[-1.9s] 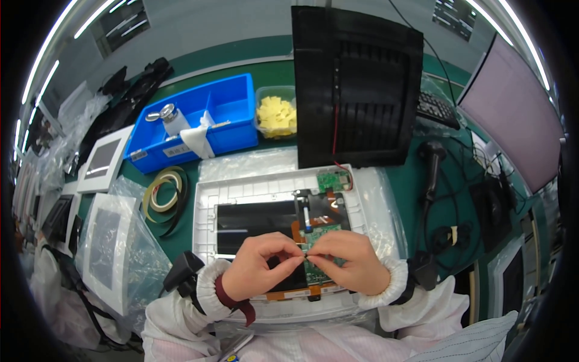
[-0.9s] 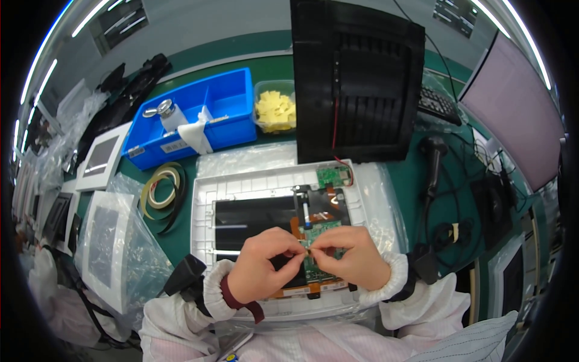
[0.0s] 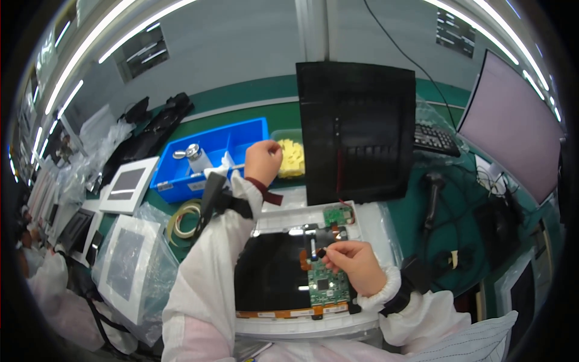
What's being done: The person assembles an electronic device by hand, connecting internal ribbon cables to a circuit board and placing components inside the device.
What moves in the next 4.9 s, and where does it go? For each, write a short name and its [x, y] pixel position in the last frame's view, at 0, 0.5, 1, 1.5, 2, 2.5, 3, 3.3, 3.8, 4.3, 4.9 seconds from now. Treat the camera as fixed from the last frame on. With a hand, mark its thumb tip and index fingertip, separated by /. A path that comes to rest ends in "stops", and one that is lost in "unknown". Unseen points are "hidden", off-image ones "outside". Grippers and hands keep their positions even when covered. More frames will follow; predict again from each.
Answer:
small black tape piece: [321, 253] [332, 244] [328, 242] [321, 249] [319, 256] [318, 251] [311, 265] [312, 269] [311, 268] [311, 269] hidden
left hand: [278, 150]/[277, 150] [319, 231]/[317, 222] [314, 260]/[316, 252] [307, 265]/[315, 254] [310, 263]/[313, 261] [300, 275]/[306, 268] [298, 284]/[304, 273] unknown
right hand: [329, 253]/[322, 252] [340, 243]/[334, 247] [333, 249]/[330, 250] [327, 251]/[322, 253] [327, 260]/[324, 253] [324, 249]/[328, 246] [316, 266]/[320, 260] [316, 267]/[320, 263] [316, 268]/[320, 263] [316, 268]/[320, 263] [315, 266]/[320, 258]

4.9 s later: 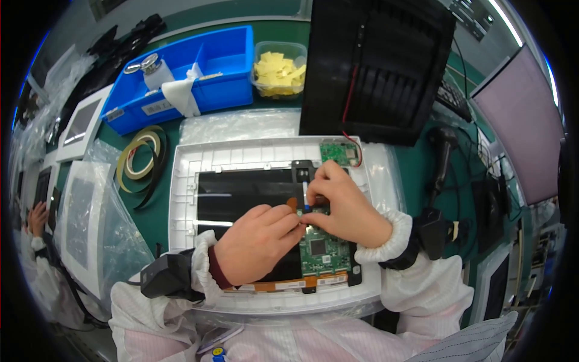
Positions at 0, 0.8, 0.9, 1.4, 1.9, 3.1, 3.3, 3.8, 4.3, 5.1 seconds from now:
white framed device in plastic bag: [81, 222] [81, 222] [81, 222] [81, 222] [81, 222] [81, 222] [81, 222] [79, 217] [48, 198] [82, 215]
black tape roll with yellow backing: [139, 158] [139, 158] [139, 158] [139, 158] [148, 150] [139, 158] stops
left hand: [287, 244]/[300, 228] [292, 239]/[305, 218] [290, 237]/[303, 217] [288, 232]/[300, 217] [150, 159]/[148, 155] [155, 296]/[119, 267] [141, 303]/[111, 279] [102, 283]/[92, 269] [40, 256]/[34, 248] [103, 280]/[91, 265]
right hand: [306, 218]/[313, 210] [331, 230]/[319, 220] [328, 229]/[316, 219] [325, 233]/[315, 228] [329, 232]/[317, 230] [330, 228]/[321, 225] unknown

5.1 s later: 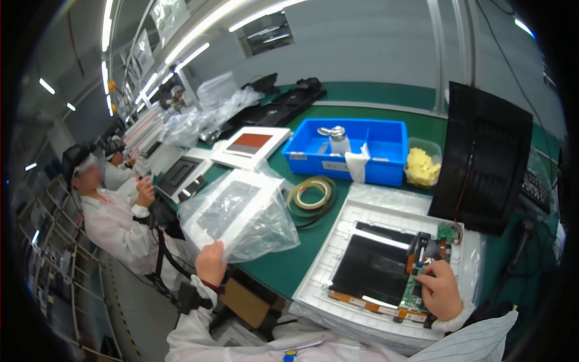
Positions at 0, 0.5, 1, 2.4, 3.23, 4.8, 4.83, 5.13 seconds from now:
black tape roll with yellow backing: [312, 195] [312, 195] [321, 196] [335, 197] [332, 198] [309, 194] stops
left hand: [221, 260]/[219, 244] [262, 250]/[256, 226] [343, 233]/[340, 235] [398, 306]/[393, 307] [393, 306]/[389, 307] [404, 261]/[403, 264] [400, 249]/[399, 252] [337, 161]/[336, 145]
right hand: [425, 286]/[421, 281] [426, 287]/[422, 281] [436, 272]/[432, 264] [427, 313]/[431, 314] [428, 313]/[431, 315] [422, 299]/[420, 298] [424, 300]/[422, 298] [430, 281]/[426, 277]

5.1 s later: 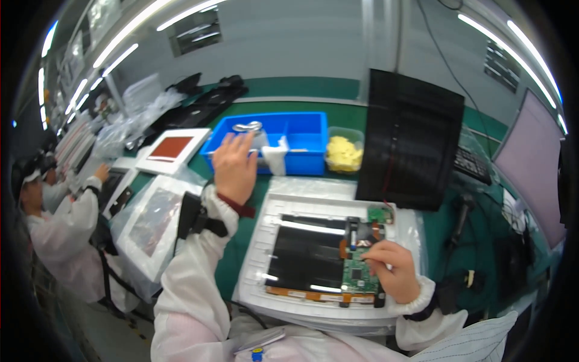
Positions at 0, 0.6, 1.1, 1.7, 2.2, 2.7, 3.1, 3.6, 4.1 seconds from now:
black tape strip: hidden [360, 272] [358, 271] [361, 265] [357, 273] [357, 272] [357, 272] [357, 271] [391, 228]
yellow backing paper strip: hidden hidden hidden hidden hidden hidden hidden [355, 268] [342, 173]
left hand: [256, 156]/[254, 140] [352, 274]/[355, 275] [351, 278]/[354, 281] [349, 275]/[352, 276] [347, 277]/[349, 274] [351, 275]/[352, 271] unknown
right hand: [369, 263]/[364, 260] [363, 273]/[360, 271] [360, 276]/[361, 274] [362, 273]/[365, 267] [359, 277]/[360, 271] [361, 276]/[361, 272] [360, 275]/[360, 272] [361, 274]/[362, 269] [401, 239]/[397, 235]

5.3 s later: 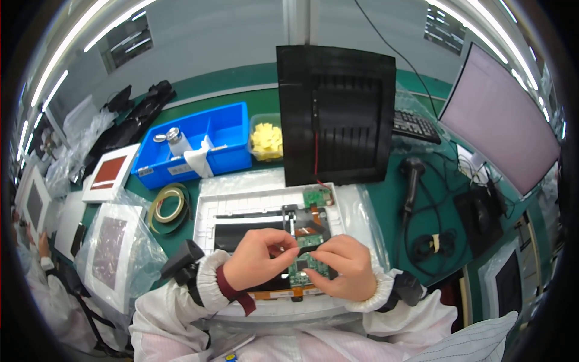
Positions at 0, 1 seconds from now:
black tape strip: [308, 249] [312, 281]
left hand: [296, 254]/[295, 252] [291, 284]/[287, 283]
right hand: [313, 266]/[317, 255] [331, 277]/[336, 273]

